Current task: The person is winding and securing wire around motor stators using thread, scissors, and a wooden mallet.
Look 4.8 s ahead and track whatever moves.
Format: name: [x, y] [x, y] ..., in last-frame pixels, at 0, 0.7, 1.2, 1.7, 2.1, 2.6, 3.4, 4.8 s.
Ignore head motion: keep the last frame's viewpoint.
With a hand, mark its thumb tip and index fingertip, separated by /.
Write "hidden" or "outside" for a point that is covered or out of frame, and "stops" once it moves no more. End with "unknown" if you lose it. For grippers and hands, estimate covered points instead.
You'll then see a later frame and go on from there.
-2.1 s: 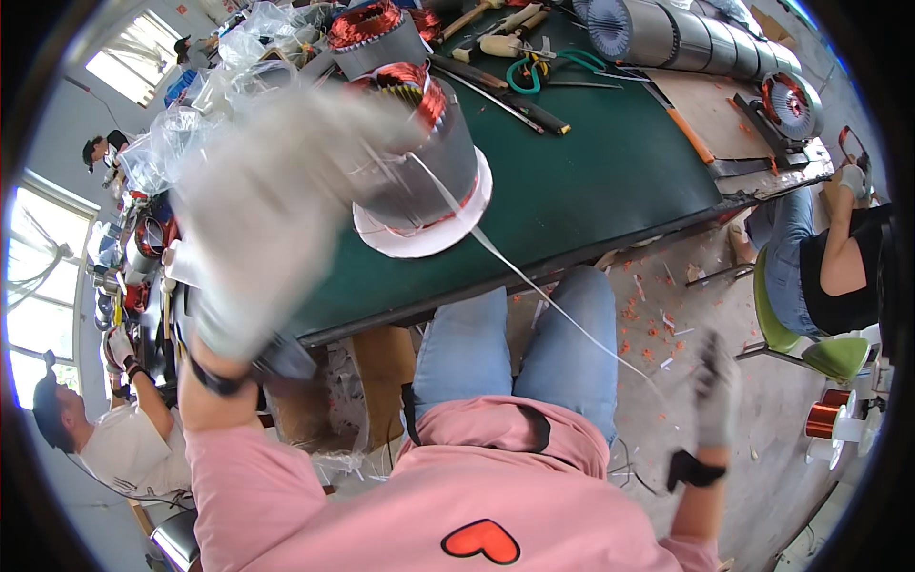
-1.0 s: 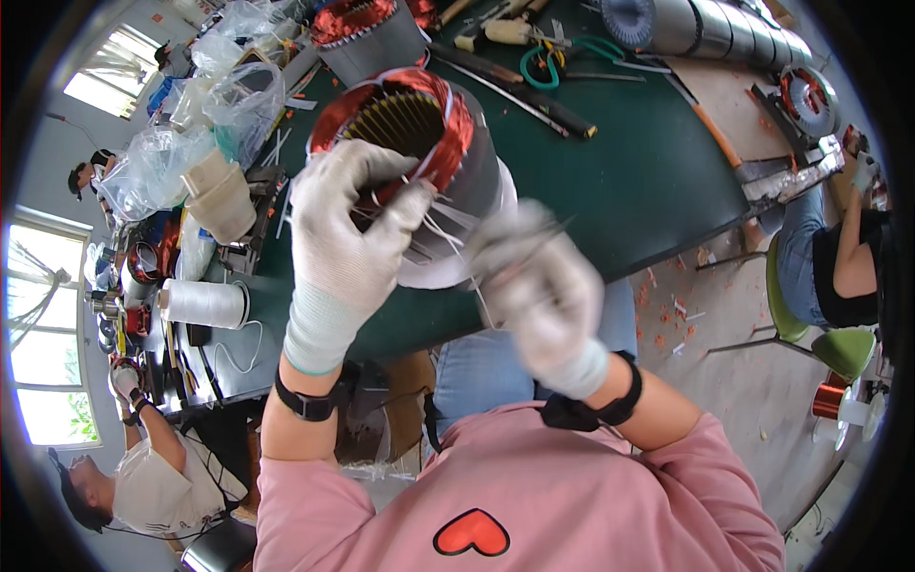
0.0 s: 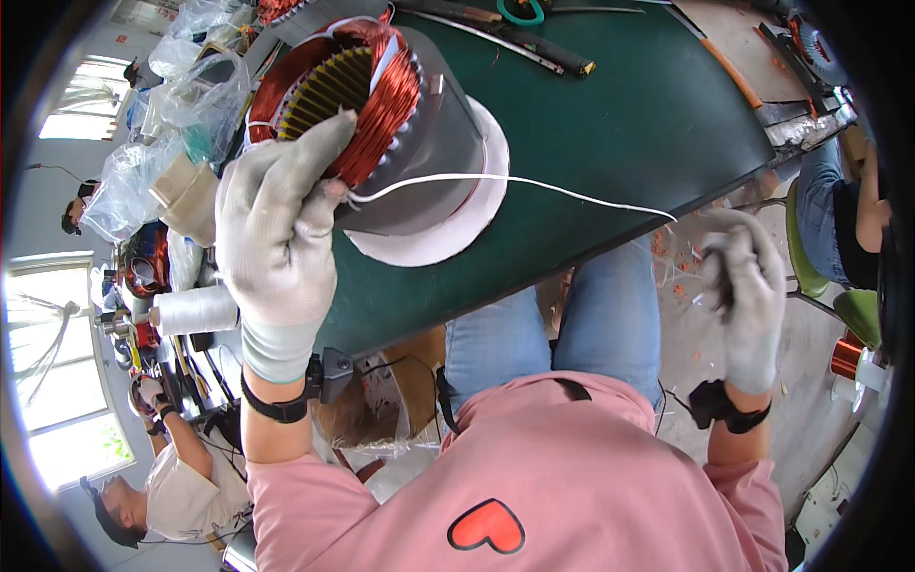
motor stator with copper windings and white lacing: [375, 132] [377, 125] [451, 117] [374, 131] [322, 101] [380, 135] [376, 125] [378, 136]
white binding thread: [508, 179] [371, 178] [632, 199] [575, 277] [345, 159] [530, 260] [405, 225] [496, 200]
long metal lacing needle: hidden hidden hidden hidden outside [463, 131] [445, 244] hidden
left hand: [346, 173]/[340, 124] [328, 131]/[353, 97] [392, 153]/[422, 118] [513, 294]/[529, 287] [380, 177]/[356, 138] [347, 150]/[324, 148] [353, 188]/[320, 166] [332, 137]/[357, 110]
right hand: [735, 237]/[702, 228] [396, 202]/[411, 165] [790, 303]/[795, 274] [735, 281]/[736, 240] [580, 100]/[380, 235] [727, 306]/[718, 264] [497, 306]/[505, 340] [595, 289]/[610, 278]

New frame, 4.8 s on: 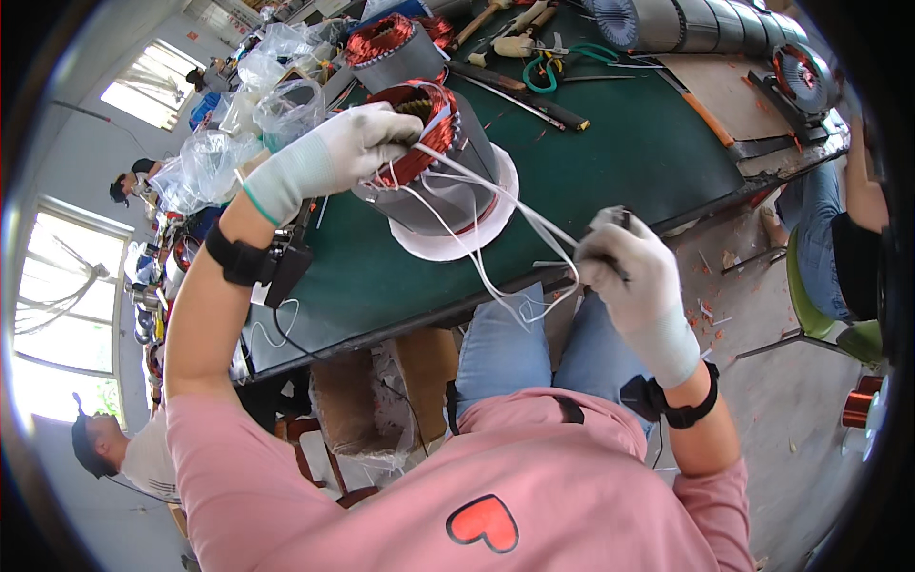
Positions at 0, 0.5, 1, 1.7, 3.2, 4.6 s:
motor stator with copper windings and white lacing: [429, 157] [433, 155] [427, 156] [413, 146] [424, 155] [418, 152]
white binding thread: [500, 200] [606, 223] [520, 257] [428, 187] [436, 230] [547, 200]
long metal lacing needle: hidden hidden hidden [492, 116] [486, 259] hidden
left hand: [399, 153]/[418, 138] [400, 153]/[416, 138] [375, 130]/[388, 120] [424, 195]/[409, 164] [406, 198]/[417, 145] [477, 303]/[497, 284]
right hand: [565, 260]/[577, 254] [804, 414]/[810, 395] [761, 345]/[758, 324] [485, 141]/[465, 188] [492, 286]/[469, 287] [686, 290]/[673, 271]

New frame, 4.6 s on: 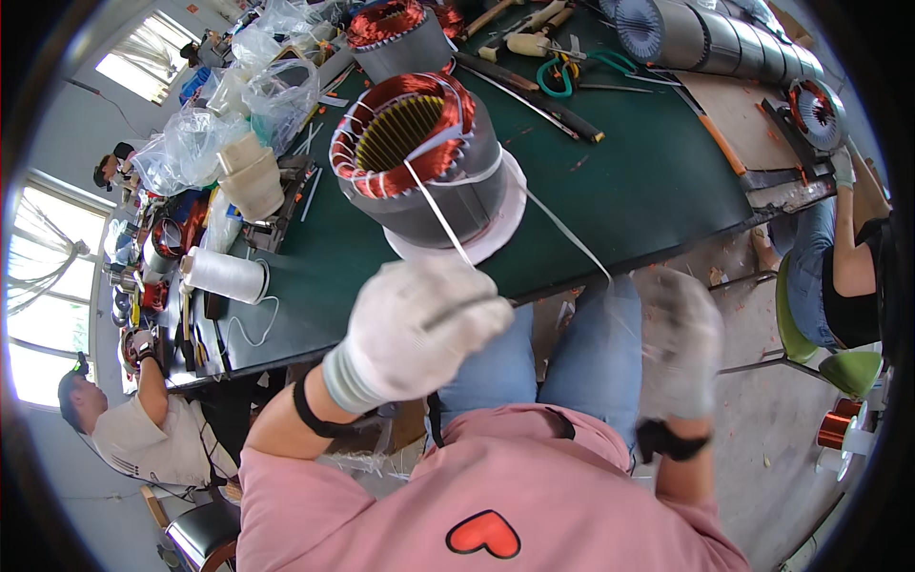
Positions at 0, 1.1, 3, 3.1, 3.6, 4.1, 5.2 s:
motor stator with copper windings and white lacing: [417, 157] [427, 165] [420, 161] [420, 161] [404, 153] [437, 165] [441, 156]
white binding thread: [550, 217] [552, 282] [523, 254] [473, 240] [412, 207] [574, 280] [410, 201]
long metal lacing needle: hidden hidden hidden hidden [401, 282] hidden [451, 192]
left hand: [471, 329]/[496, 314] [387, 177]/[375, 173] [462, 310]/[477, 299] [474, 312]/[492, 297] [412, 202]/[394, 177] [397, 176]/[383, 163] [404, 121]/[415, 105]
right hand: [681, 318]/[668, 296] [813, 485]/[819, 472] [738, 332]/[730, 309] [595, 264]/[577, 245] [413, 279]/[425, 282] [795, 399]/[801, 379] [480, 213]/[432, 234]

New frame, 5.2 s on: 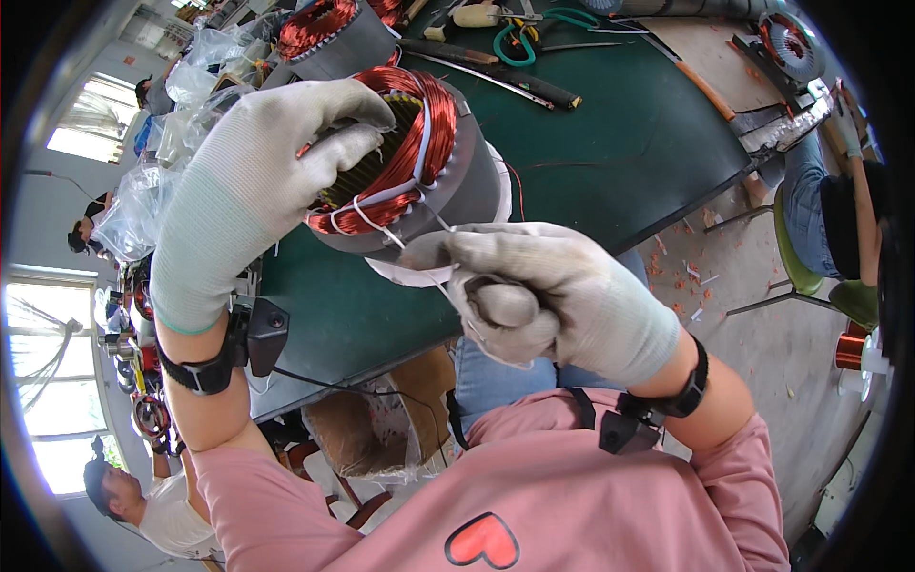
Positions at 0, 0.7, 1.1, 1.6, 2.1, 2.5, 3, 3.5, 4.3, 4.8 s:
motor stator with copper windings and white lacing: [412, 164] [400, 170] [432, 190] [429, 175] [406, 165] [375, 153] [405, 182] [411, 179] [431, 189] [398, 177]
white binding thread: [389, 236] [439, 284] [594, 253] [601, 245] [461, 241] [395, 204] [495, 309] [545, 289] [489, 282] [535, 276]
long metal lacing needle: [436, 214] [433, 216] [393, 148] [356, 168] [430, 161] [520, 161] hidden hidden hidden hidden
left hand: [358, 134]/[368, 110] [320, 155]/[332, 133] [285, 93]/[311, 60] [343, 183]/[367, 140] [498, 349]/[522, 330] [393, 226]/[372, 213] [375, 199]/[362, 195] [372, 216]/[349, 202] [383, 231]/[409, 204] [503, 347]/[527, 333]
right hand: [477, 235]/[424, 269] [476, 226]/[480, 205] [534, 299]/[456, 221] [807, 355]/[812, 337] [579, 244]/[543, 242] [487, 239]/[441, 292] [646, 296]/[628, 275] [753, 296]/[751, 260] [578, 365]/[566, 294] [747, 267]/[726, 248]

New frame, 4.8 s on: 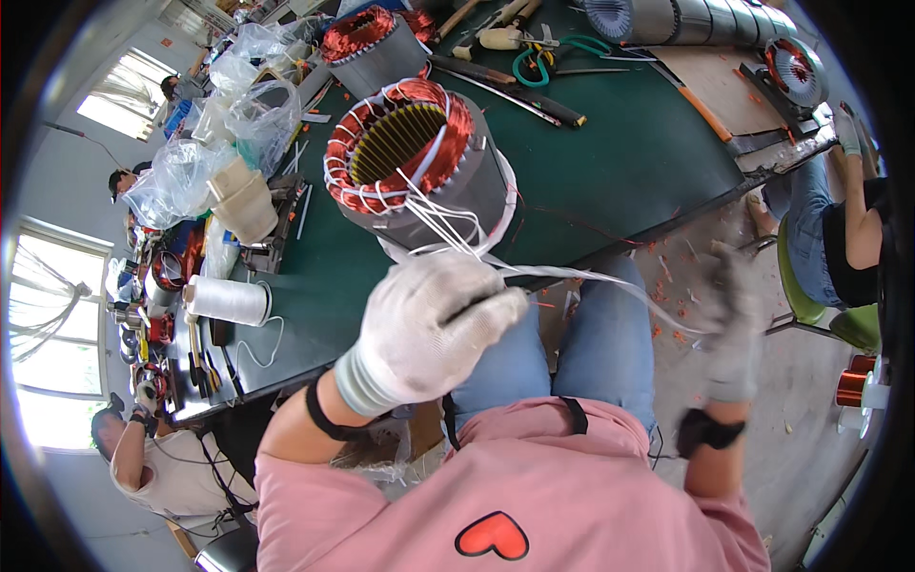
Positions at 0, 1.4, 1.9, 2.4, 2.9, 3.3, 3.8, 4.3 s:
motor stator with copper windings and white lacing: [415, 164] [425, 166] [419, 167] [419, 170] [398, 162] [387, 154] [408, 175] [411, 171]
white binding thread: [529, 270] [511, 277] [395, 210] [507, 268] [545, 289] [413, 210] [425, 236] [561, 295]
long metal lacing needle: hidden hidden [429, 223] [452, 216] [481, 209] [518, 200] [412, 293] hidden
left hand: [491, 319]/[511, 304] [384, 197]/[393, 167] [371, 141]/[389, 121] [395, 211]/[418, 197] [450, 284]/[463, 260] [415, 215]/[412, 180] [417, 196]/[394, 181] [376, 203]/[360, 182]
right hand: [737, 281]/[717, 263] [751, 356]/[750, 327] [437, 231]/[424, 250] [539, 319]/[537, 263] [763, 271]/[746, 244] [442, 248]/[429, 281] [434, 289]/[436, 289] [845, 431]/[847, 413]

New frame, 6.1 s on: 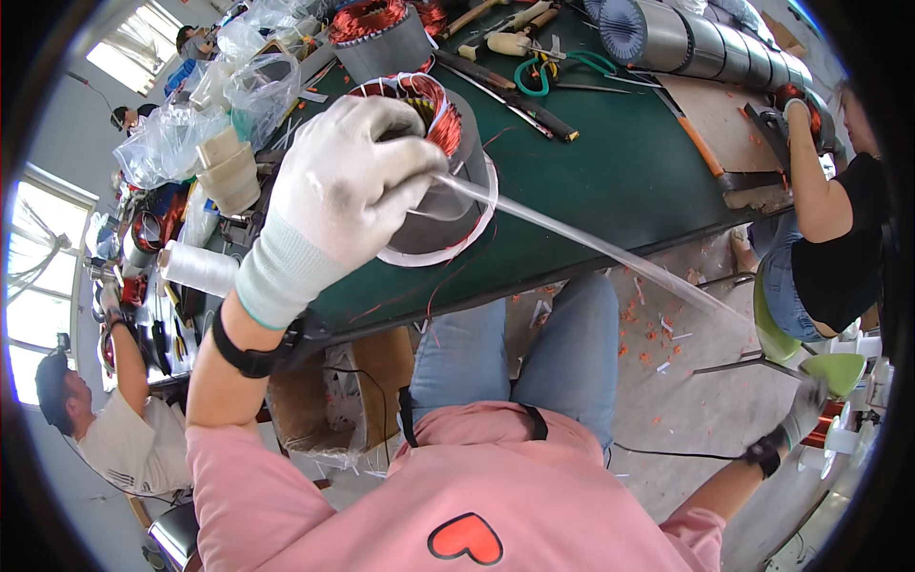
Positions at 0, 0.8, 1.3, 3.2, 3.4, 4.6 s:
motor stator with copper windings and white lacing: [422, 157] [376, 154] [398, 171] [399, 167] [386, 163] [398, 169]
white binding thread: [579, 237] [405, 231] [535, 306] [567, 251] [458, 285] [421, 241]
long metal lacing needle: hidden [434, 243] hidden [394, 168] hidden hidden
left hand: [412, 187]/[429, 166] [391, 220]/[380, 181] [371, 202]/[351, 185] [364, 176]/[385, 163] [339, 150]/[361, 136] [410, 198]/[385, 194]
right hand: [810, 348]/[815, 327] [414, 279]/[416, 283] [810, 434]/[814, 423] [805, 404]/[808, 385] [755, 327]/[754, 306] [485, 301]/[478, 277]

